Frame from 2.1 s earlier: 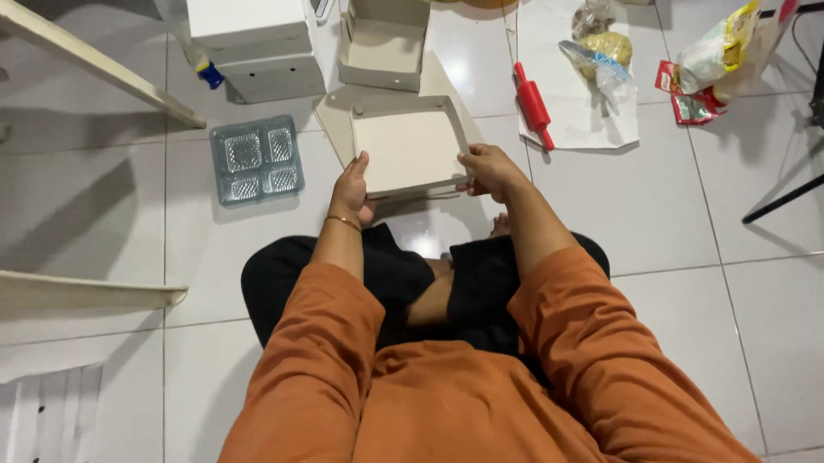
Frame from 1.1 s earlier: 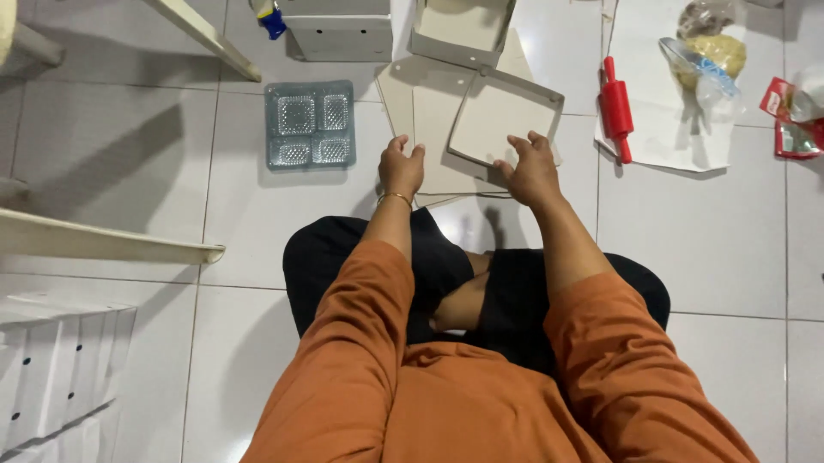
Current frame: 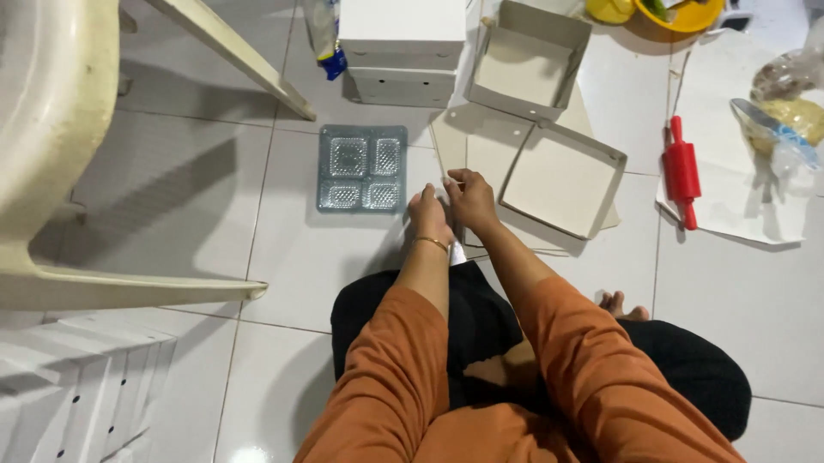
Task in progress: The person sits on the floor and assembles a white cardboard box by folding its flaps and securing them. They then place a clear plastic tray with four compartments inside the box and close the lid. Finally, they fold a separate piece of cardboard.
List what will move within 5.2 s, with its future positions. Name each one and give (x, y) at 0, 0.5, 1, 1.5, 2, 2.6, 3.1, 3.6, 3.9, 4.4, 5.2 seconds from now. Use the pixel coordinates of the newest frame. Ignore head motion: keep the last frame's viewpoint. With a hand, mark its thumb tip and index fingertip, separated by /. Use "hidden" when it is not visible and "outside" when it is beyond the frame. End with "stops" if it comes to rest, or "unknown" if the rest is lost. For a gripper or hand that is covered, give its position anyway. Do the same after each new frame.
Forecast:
shallow white cardboard box lid: (563, 180) (563, 180) (563, 180) (563, 180) (563, 180) (563, 180) (563, 180) (563, 180) (563, 180) (563, 180) (602, 169)
stack of bluish plastic compartment trays: (362, 168) (369, 170) (479, 151) (502, 148) (466, 163) (421, 174) (441, 163) (400, 172) stops
clear four-compartment plastic tray: hidden hidden hidden hidden hidden hidden (443, 112) (499, 171) (513, 124) (481, 120) (494, 144)
left hand: (431, 181)/(422, 191) (408, 175)/(419, 186) (492, 185)/(472, 161) (538, 221)/(533, 215) (508, 197)/(499, 199) (472, 180)/(468, 186) (409, 133)/(416, 141) (413, 133)/(430, 141) (460, 138)/(428, 128) (447, 158)/(434, 132) (453, 176)/(443, 150)
right hand: (448, 181)/(451, 174) (403, 186)/(411, 184) (510, 177)/(513, 175) (544, 175)/(543, 171) (512, 174)/(509, 175) (470, 187)/(470, 177) (460, 208)/(473, 183) (543, 165)/(540, 141) (542, 157)/(544, 151) (494, 187)/(504, 176) (557, 207)/(557, 210)

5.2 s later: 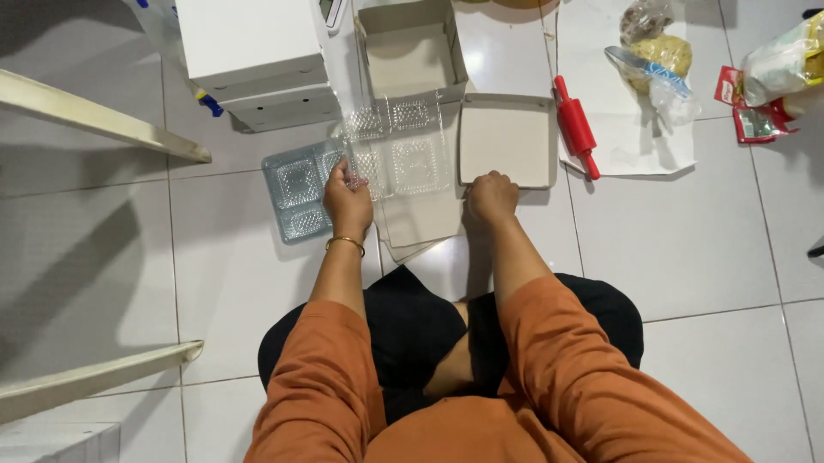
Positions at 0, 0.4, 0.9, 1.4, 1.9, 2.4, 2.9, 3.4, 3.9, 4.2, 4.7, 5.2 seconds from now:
deep cardboard box base: (411, 54) (411, 54) (411, 49) (408, 127) (391, 160) (393, 155) (410, 166) stops
clear four-compartment plastic tray: (394, 144) (419, 130) (466, 93) (441, 106) (422, 128) (429, 93) (414, 157) (409, 172) stops
left hand: (363, 185)/(346, 162) (391, 165)/(376, 144) (399, 115)/(407, 92) (403, 194)/(409, 194) (384, 193)/(351, 199) (350, 194)/(341, 171) (372, 193)/(361, 181) (388, 202)/(370, 177) (437, 204)/(433, 199) (428, 203)/(418, 202) (410, 204)/(412, 205) (404, 200)/(406, 204)
right hand: (476, 188)/(477, 192) (457, 143)/(474, 147) (505, 132)/(500, 130) (484, 133)/(481, 129) (469, 154)/(478, 137) (486, 129)/(484, 122) (474, 167)/(470, 162) (456, 193)/(456, 189) (456, 184)/(459, 181) (463, 181)/(467, 171) (436, 182)/(437, 179) (437, 222)/(436, 222)

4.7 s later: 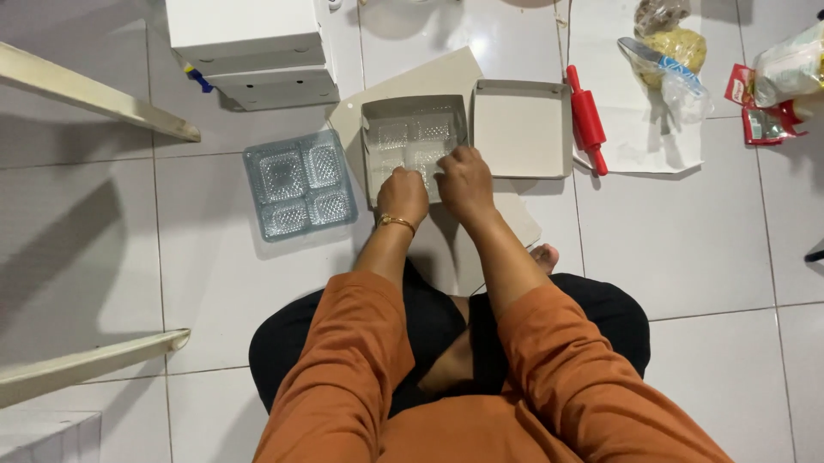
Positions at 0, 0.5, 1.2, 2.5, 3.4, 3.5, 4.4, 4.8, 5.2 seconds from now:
shallow white cardboard box lid: (521, 129) (521, 129) (521, 129) (473, 45) (416, 113) (412, 122) (401, 127) (403, 137) (409, 141)
deep cardboard box base: (415, 148) (415, 148) (415, 148) (415, 148) (415, 148) (415, 148) (415, 148) (412, 129) (409, 109)
left hand: (413, 192)/(414, 193) (406, 188)/(408, 192) (421, 179)/(415, 166) (383, 145)/(361, 128) (381, 157)/(354, 135) (378, 162)/(353, 143) (360, 157)/(345, 153) (370, 155)/(365, 170) (350, 109)/(330, 105)
right hand: (440, 170)/(442, 167) (440, 212)/(439, 212) (428, 189)/(426, 182) (492, 118)/(487, 120) (471, 160)/(477, 142) (467, 165)/(472, 150) (455, 164)/(464, 147) (457, 170)/(467, 151) (442, 107)/(465, 90)

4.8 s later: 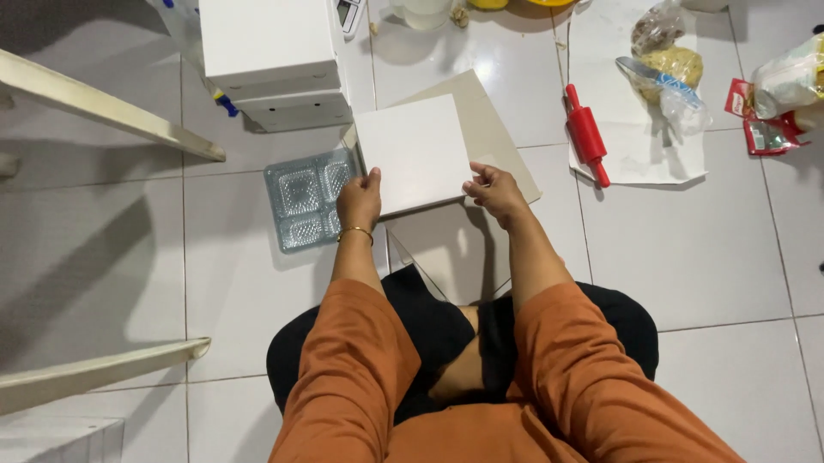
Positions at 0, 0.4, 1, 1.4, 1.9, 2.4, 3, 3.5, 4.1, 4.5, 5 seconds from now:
shallow white cardboard box lid: (413, 154) (418, 155) (424, 167) (425, 173) (428, 175) (436, 176) (450, 172) (452, 172) (448, 172) (441, 163) (441, 161)
deep cardboard box base: (421, 173) (418, 143) (414, 104) (405, 128) (394, 159) (383, 188) (397, 186) (403, 184) hidden hidden hidden
left hand: (381, 171)/(377, 185) (363, 129)/(344, 126) (371, 129)/(365, 125) (371, 127)/(371, 130) (364, 127)/(372, 129) (379, 146)/(382, 133) (390, 141)/(391, 137) (398, 136)/(399, 133) (394, 141)/(393, 142) (399, 179)/(392, 162) (405, 175)/(397, 153)
right hand: (464, 184)/(474, 166) (449, 125)/(471, 109) (444, 122)/(454, 116) (447, 115)/(457, 128) (445, 113)/(450, 124) (367, 141)/(389, 131) (383, 131)/(398, 130) (390, 127)/(404, 127) (400, 126)/(408, 114) (482, 159)/(490, 145) (473, 172)/(486, 148)

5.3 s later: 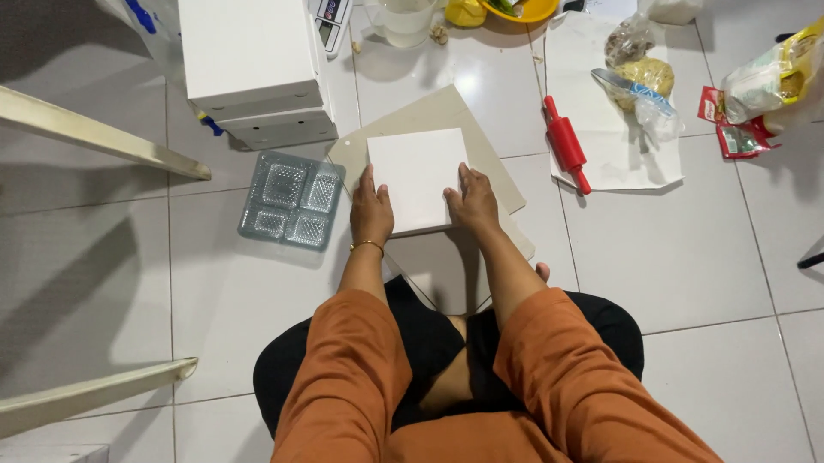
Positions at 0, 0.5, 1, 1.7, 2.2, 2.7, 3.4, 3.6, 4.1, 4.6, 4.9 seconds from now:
shallow white cardboard box lid: (418, 181) (422, 180) (424, 179) (431, 183) (455, 185) (460, 185) (422, 193) (417, 199) (425, 182) (424, 169) (434, 150)
deep cardboard box base: hidden hidden hidden (391, 184) (410, 188) (423, 185) (396, 301) (412, 304) (447, 308) (438, 262) (429, 220)
left hand: (382, 188)/(369, 167) (376, 168)/(369, 155) (378, 146)/(371, 140) (381, 164)/(378, 155) (414, 146)/(411, 143) (425, 149)/(411, 133) (410, 200)/(365, 190) (384, 212)/(360, 191) (393, 217)/(378, 213) (389, 205)/(377, 206) (377, 199)/(368, 210)
right hand: (447, 190)/(465, 165) (451, 192)/(467, 166) (451, 193)/(468, 166) (451, 188)/(471, 162) (413, 185)/(437, 132) (428, 171)/(438, 130) (470, 185)/(497, 168) (478, 197)/(472, 193) (480, 199)/(472, 197) (474, 188)/(473, 185) (478, 173)/(478, 175)

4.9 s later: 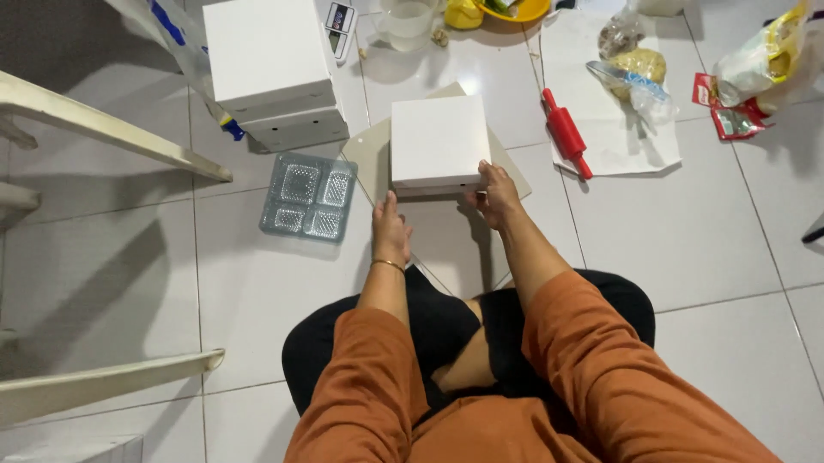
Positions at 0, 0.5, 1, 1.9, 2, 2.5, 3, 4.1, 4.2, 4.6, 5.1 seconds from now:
shallow white cardboard box lid: (439, 139) (378, 50) (434, 72) stops
deep cardboard box base: (439, 189) (382, 100) (409, 108) stops
bunch of flat cardboard sheets: (457, 238) (457, 238) (443, 224) (435, 228) (440, 229) (438, 209) (449, 152) (434, 143) (431, 137) (435, 147) (439, 172)
left hand: (387, 187)/(379, 200) (398, 190)/(388, 200) (390, 201)/(365, 214) (406, 238)/(376, 217) (405, 239)/(377, 221) (399, 210)/(374, 200) (388, 166)/(378, 166) (390, 179)/(336, 153) (391, 170)/(329, 145) (399, 206)/(352, 156) (416, 234)/(409, 204)
right hand: (482, 160)/(482, 163) (443, 102)/(444, 105) (459, 164)/(493, 143) (462, 207)/(489, 175) (465, 205)/(491, 181) (467, 188)/(477, 169) (489, 147)/(506, 147) (491, 152)/(495, 135) (497, 144)/(504, 127) (477, 157)/(497, 143) (479, 179)/(499, 157)

